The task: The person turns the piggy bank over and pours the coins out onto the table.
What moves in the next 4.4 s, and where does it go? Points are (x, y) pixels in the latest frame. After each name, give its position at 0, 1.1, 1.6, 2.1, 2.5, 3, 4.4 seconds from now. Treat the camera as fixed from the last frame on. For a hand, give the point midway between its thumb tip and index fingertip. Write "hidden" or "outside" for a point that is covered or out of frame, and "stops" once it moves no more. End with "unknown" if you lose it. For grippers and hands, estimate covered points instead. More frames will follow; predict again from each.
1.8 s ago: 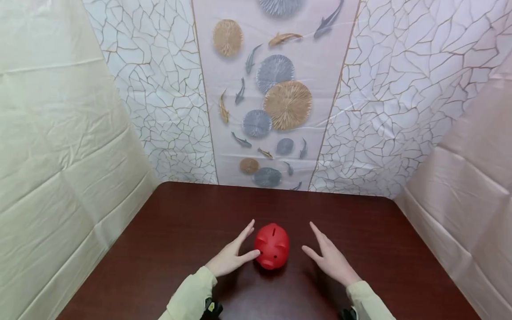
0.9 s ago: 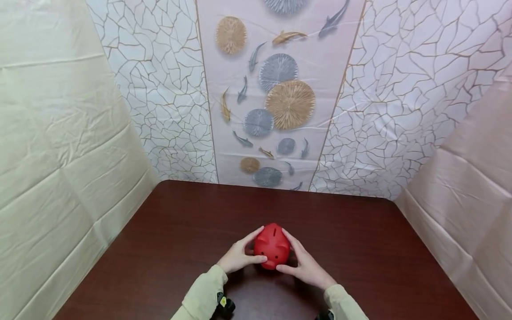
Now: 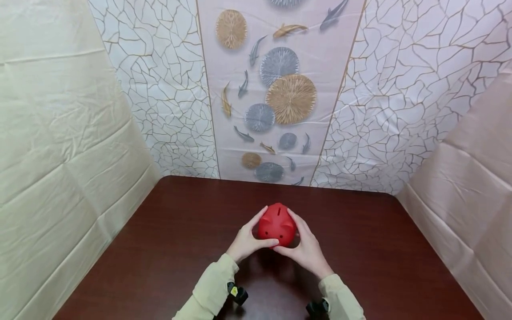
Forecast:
red piggy bank: (278, 226) (279, 227) (275, 235) (276, 229) (278, 233) (277, 238) (277, 233)
black round stopper: hidden hidden hidden hidden (295, 237) (293, 238) (280, 224)
right hand: (285, 227) (282, 228) (278, 238) (286, 230) (284, 234) (283, 238) (285, 231)

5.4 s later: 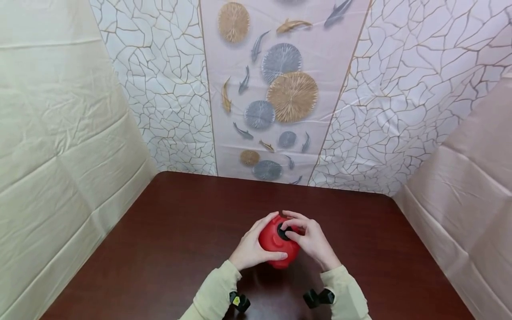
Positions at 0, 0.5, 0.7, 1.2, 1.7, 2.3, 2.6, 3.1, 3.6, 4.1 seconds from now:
red piggy bank: (279, 242) (282, 250) (280, 248) (280, 254) (278, 255) (272, 246) (269, 244) (265, 239) stops
black round stopper: (284, 232) (288, 241) (286, 237) (286, 243) (284, 244) (292, 237) (298, 239) (308, 252) (316, 259) (316, 264)
left hand: (286, 230) (287, 236) (287, 235) (288, 238) (285, 240) (278, 232) (274, 230) (269, 227) (267, 227) (263, 226)
right hand: (288, 229) (290, 237) (291, 239) (290, 241) (290, 240) (296, 234) (302, 235) (312, 250) (321, 256) (322, 259)

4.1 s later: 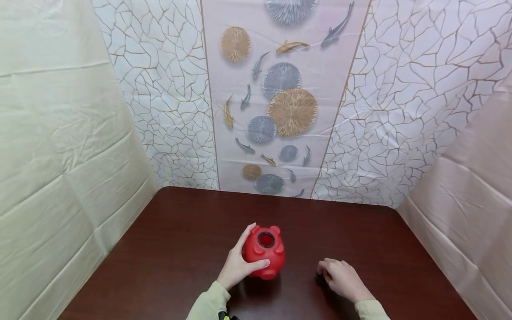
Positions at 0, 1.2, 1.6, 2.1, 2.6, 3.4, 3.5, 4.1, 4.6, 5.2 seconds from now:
red piggy bank: (265, 252) (269, 254) (276, 258) (279, 255) (287, 243) (282, 246) (281, 245) (276, 248) (281, 243) (278, 242)
left hand: (267, 239) (273, 241) (278, 245) (280, 244) (281, 241) (284, 243) (284, 243) (284, 248) (274, 241) (278, 238)
right hand: (327, 273) (295, 249) (289, 254) (289, 252) (301, 243) (299, 245) (296, 245) (285, 253) (292, 250) (292, 246)

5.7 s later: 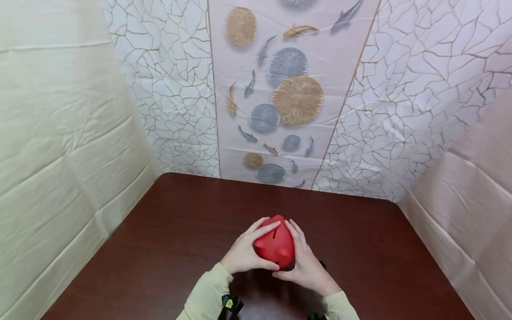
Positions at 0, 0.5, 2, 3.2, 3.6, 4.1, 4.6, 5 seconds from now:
red piggy bank: (274, 243) (276, 245) (283, 243) (282, 236) (278, 233) (279, 233) (280, 233) (278, 237)
right hand: (283, 245) (282, 245) (294, 237) (294, 238) (287, 239) stops

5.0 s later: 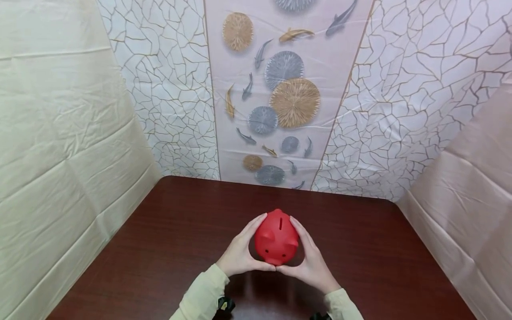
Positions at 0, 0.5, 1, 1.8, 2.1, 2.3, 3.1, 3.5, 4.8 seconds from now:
red piggy bank: (277, 237) (274, 240) (272, 245) (274, 246) (275, 244) (275, 243) (274, 240) (272, 238) (273, 249)
left hand: (277, 239) (274, 233) (270, 234) (274, 239) (275, 243) (275, 244) (270, 246) (267, 243) (270, 240)

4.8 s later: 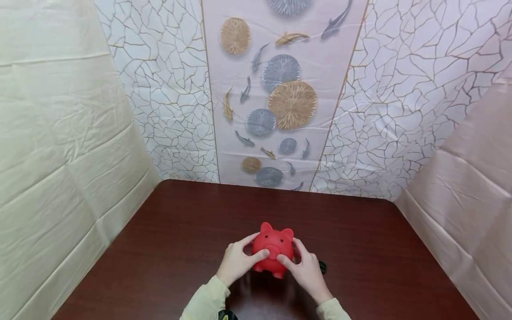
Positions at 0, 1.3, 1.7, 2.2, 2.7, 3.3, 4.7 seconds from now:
red piggy bank: (273, 250) (273, 240) (271, 234) (271, 233) (272, 238) (270, 246) (273, 236)

